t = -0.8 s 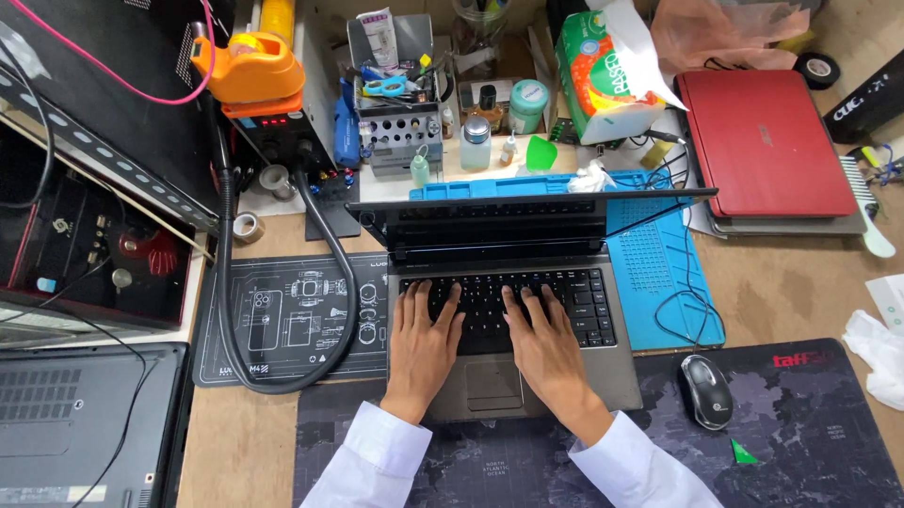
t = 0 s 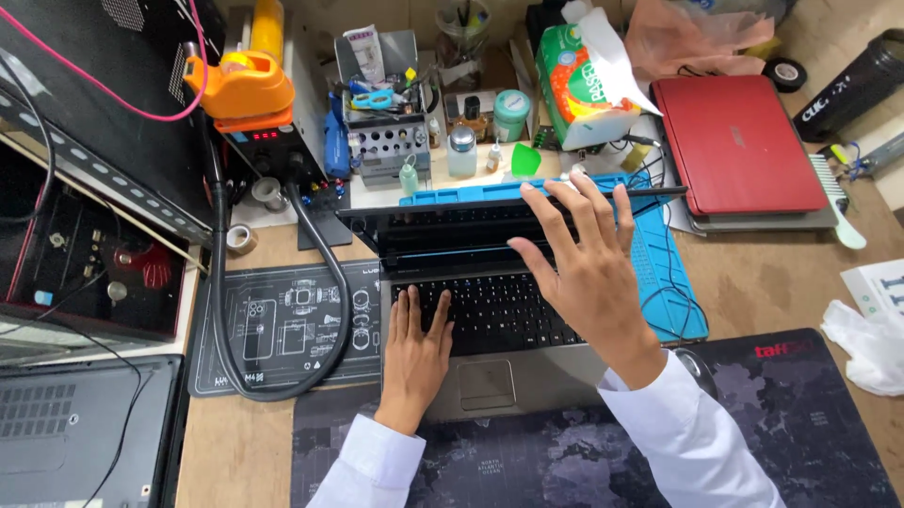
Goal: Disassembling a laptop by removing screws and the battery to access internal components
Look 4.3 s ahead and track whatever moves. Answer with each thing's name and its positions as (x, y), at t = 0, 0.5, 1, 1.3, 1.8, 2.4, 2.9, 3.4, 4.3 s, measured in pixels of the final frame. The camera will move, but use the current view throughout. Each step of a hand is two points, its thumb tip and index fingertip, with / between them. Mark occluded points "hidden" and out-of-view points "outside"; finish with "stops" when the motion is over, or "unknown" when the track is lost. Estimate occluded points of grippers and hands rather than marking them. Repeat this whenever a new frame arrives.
black Acer laptop: (497, 296) (509, 332) (502, 339) (502, 337) (498, 339) (499, 347) (565, 373) (763, 371) (822, 369)
left hand: (452, 327)/(447, 292) (322, 348)/(347, 337) (491, 419)/(519, 436) (503, 438)/(526, 451) (482, 425)/(494, 424) (450, 420)/(467, 438) (499, 443)/(524, 436) (709, 385)/(718, 379) (746, 349)/(733, 344)
right hand: (510, 239)/(526, 192) (525, 392)/(531, 380) (523, 415)/(530, 374) (518, 425)/(521, 356) (501, 290)/(502, 246) (481, 280)/(506, 259) (573, 304)/(595, 292) (780, 340)/(788, 344) (864, 360)/(893, 382)

